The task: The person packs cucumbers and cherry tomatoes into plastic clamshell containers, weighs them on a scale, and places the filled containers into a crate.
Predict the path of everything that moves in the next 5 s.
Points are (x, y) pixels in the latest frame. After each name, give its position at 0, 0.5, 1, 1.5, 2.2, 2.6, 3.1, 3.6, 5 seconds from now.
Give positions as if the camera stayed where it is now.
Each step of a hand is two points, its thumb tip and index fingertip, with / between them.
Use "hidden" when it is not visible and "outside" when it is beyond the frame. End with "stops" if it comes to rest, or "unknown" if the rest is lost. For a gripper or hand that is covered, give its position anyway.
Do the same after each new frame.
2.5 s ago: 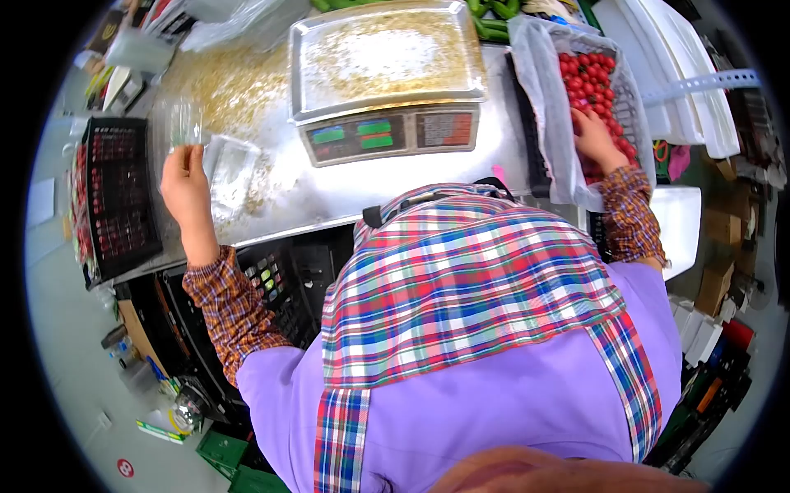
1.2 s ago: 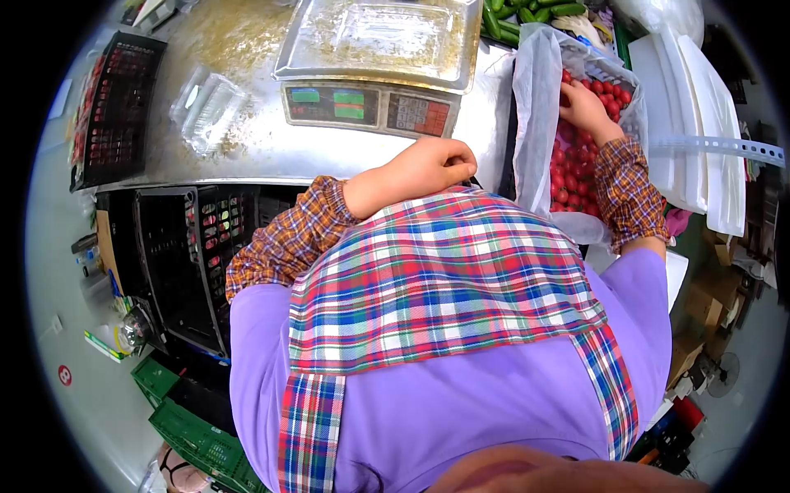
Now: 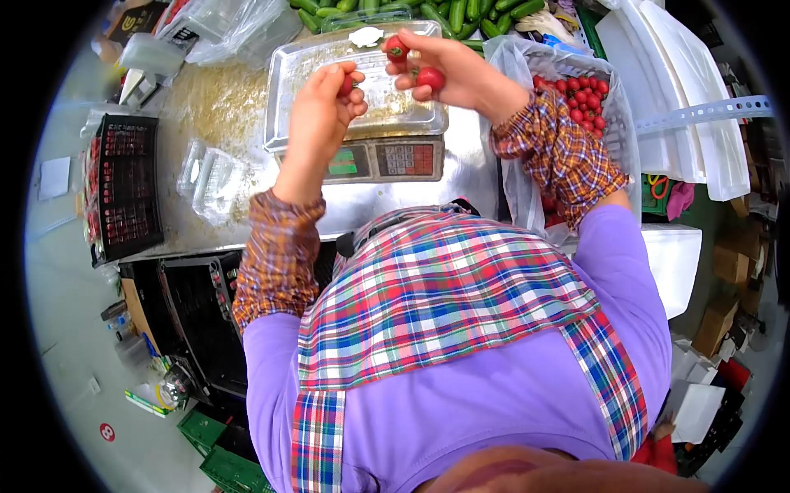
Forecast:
pair of green cucumbers: hidden hidden hidden hidden outside outside (382, 81) (377, 75) (363, 96)
small handful of cherry tomatoes: (413, 67) (550, 105) (591, 120) (583, 122) (579, 124) (572, 115) (569, 107) (565, 104) (460, 52)
left hand: (338, 67)/(353, 66) (400, 1)/(394, 0) outside (407, 4)/outside outside outside (401, 83)/(407, 57) (375, 72)/(381, 48) (212, 107)/(219, 99)
right hand: (407, 33)/(389, 51) (573, 79)/(551, 81) (617, 88)/(599, 81) (605, 82)/(585, 78) (603, 84)/(587, 81) (592, 81)/(579, 81) (586, 77)/(574, 77) (580, 76)/(567, 78) (443, 61)/(429, 50)

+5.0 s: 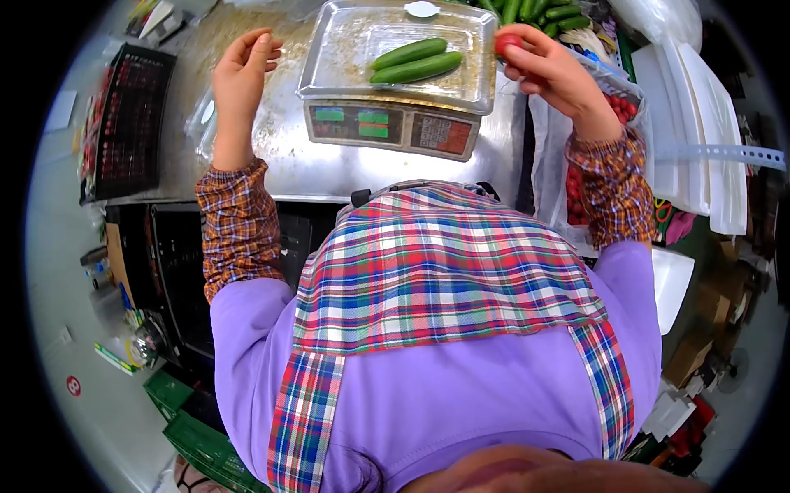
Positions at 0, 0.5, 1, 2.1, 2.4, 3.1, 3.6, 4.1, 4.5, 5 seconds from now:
pair of green cucumbers: (415, 62) (415, 62) (415, 62) (454, 56) (433, 58) stops
small handful of cherry tomatoes: (509, 47) (406, 41) (415, 57) stops
left hand: (266, 36)/(271, 32) (308, 100)/(313, 93) (343, 80)/(347, 73) (460, 77)/(454, 61) (457, 89)/(460, 76) (473, 112)/(475, 103) (487, 126)/(487, 118) (476, 135)/(477, 124) (478, 142)/(481, 137) (580, 147)/(588, 133)
right hand: (508, 49)/(493, 37) (415, 29)/(390, 25) (435, 51)/(429, 40) (565, 154)/(575, 144) (569, 157)/(579, 146) (552, 132)/(554, 120) (551, 99)/(551, 82) (546, 134)/(547, 111) (546, 137)/(550, 137) (643, 165)/(630, 155)

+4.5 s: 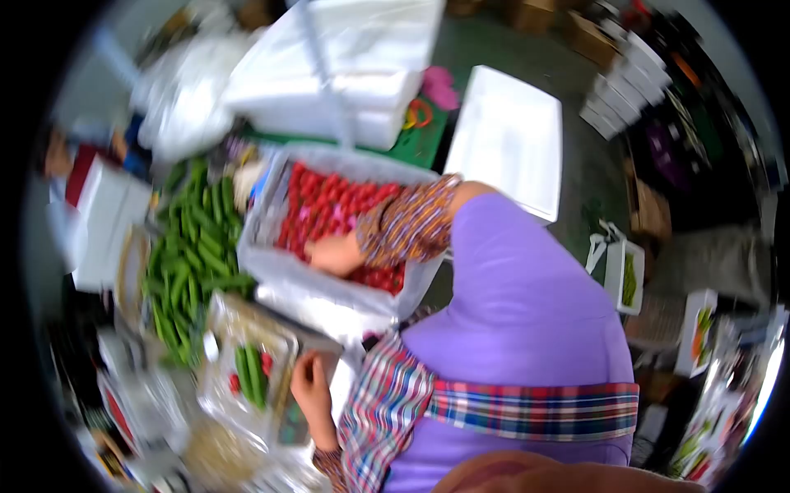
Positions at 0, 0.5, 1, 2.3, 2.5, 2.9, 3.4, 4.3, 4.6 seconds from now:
large handful of cherry tomatoes: hidden (342, 207) (336, 214) (354, 224) (353, 222) (353, 223) (351, 227) (354, 206) (350, 232)
left hand: (317, 360)/(314, 354) (332, 246)/(320, 231) (339, 262)/(319, 236) (334, 269)/(336, 266) (338, 257)/(336, 257) (335, 271)/(333, 265) (335, 271)/(334, 268) (294, 226)/(300, 225) (276, 250)/(289, 243)
right hand: (323, 277)/(325, 270) (345, 178)/(335, 196) (338, 183)/(329, 202) (335, 197)/(328, 212) (334, 198)/(328, 214) (335, 198)/(326, 215) (332, 201)/(326, 217) (333, 190)/(324, 205) (319, 230)/(310, 247)

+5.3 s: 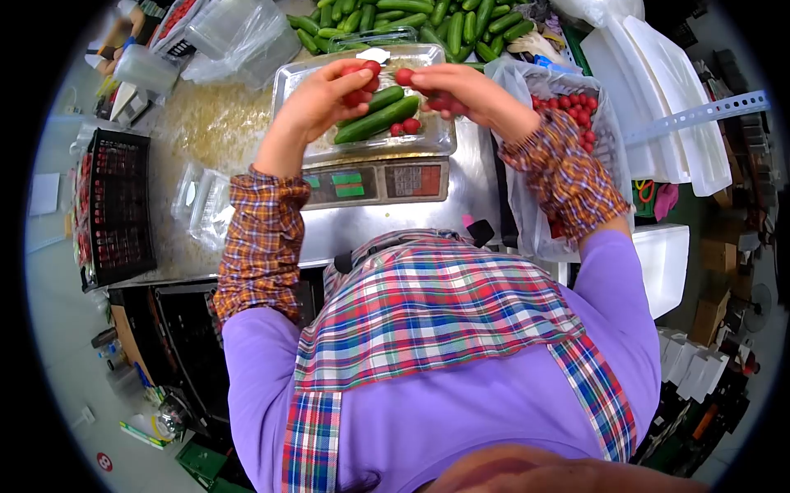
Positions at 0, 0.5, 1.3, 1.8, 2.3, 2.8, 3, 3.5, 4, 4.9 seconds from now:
large handful of cherry tomatoes: (430, 94) (365, 94) stops
handful of cherry tomatoes: (363, 84) (348, 108) stops
few red cherry tomatoes: hidden hidden hidden (385, 98) (389, 92) (447, 66) (524, 78) (581, 149) (577, 154) (583, 154)
left hand: (367, 70)/(373, 68) (340, 100)/(335, 93) (225, 130)/(222, 116) (242, 211)/(244, 199) (268, 231)/(270, 220) (255, 238)/(257, 226) (241, 233)/(243, 224) (231, 175)/(234, 163) (352, 133)/(340, 125) (311, 58)/(315, 68)
right hand: (415, 76)/(407, 77) (393, 80)/(382, 72) (409, 71)/(404, 67) (382, 113)/(377, 94) (372, 94)/(385, 85) (440, 47)/(422, 55) (533, 61)/(511, 54) (590, 128)/(579, 124) (581, 133)/(573, 124) (599, 133)/(590, 134)

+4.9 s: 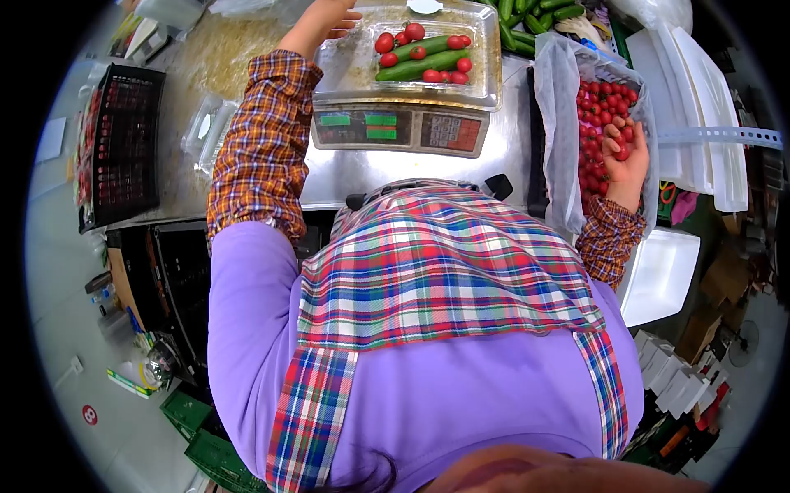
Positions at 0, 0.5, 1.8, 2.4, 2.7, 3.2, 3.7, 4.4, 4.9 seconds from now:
few red cherry tomatoes: (621, 141) (615, 140) (567, 101) (570, 103) (563, 106) (549, 127) (625, 158) hidden hidden
left hand: outside/(354, 8) outside (283, 13)/(302, 17) (415, 17)/(413, 14) (413, 59)/(416, 47) (525, 111)/(519, 89) (359, 2)/(362, 1) (377, 22)/(380, 16) (370, 72)/(367, 62)
right hand: (639, 124)/(630, 123) (631, 119)/(622, 117) (572, 76)/(559, 73) (582, 74)/(566, 78) (569, 77)/(555, 81) (552, 101)/(530, 93) (634, 136)/(625, 124) (590, 92)/(586, 80) (478, 77)/(477, 73)

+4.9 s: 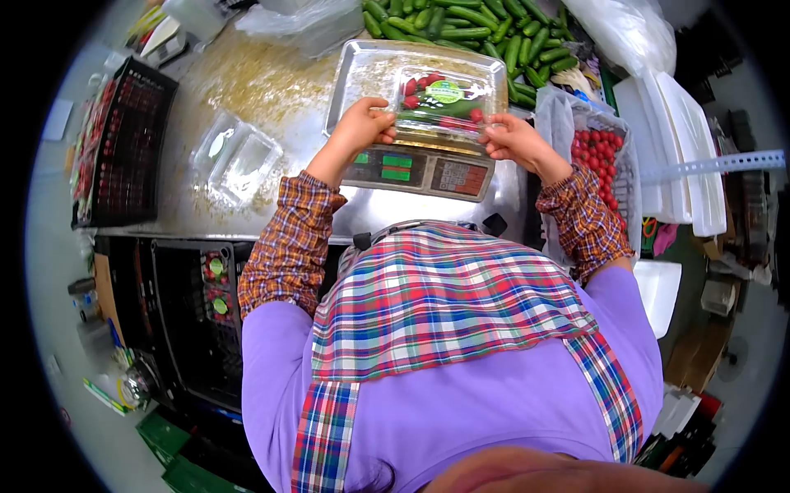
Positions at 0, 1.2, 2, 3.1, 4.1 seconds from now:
clear plastic clamshell container: (442, 106) (190, 311) (243, 335) hidden hidden
clear plastic clamshell container: (236, 159) (236, 159) (236, 159) (241, 145) (433, 115)
pair of green cucumbers: (441, 108) (191, 313) (245, 335) hidden hidden
small handful of cherry tomatoes: (449, 116) (196, 326) (247, 340) hidden hidden
large handful of cherry tomatoes: (422, 84) (166, 318) (228, 328) hidden hidden
handful of cherry tomatoes: (411, 95) (172, 332) (228, 339) hidden hidden
left hand: (392, 115)/(387, 105) (176, 327)/(177, 320) (228, 336)/(232, 348) (260, 170)/(250, 167) (433, 121)/(425, 107)
right hand: (487, 128)/(485, 123) (360, 193)/(343, 173) (360, 206)/(351, 197) (527, 180)/(524, 167) (590, 195)/(591, 185)

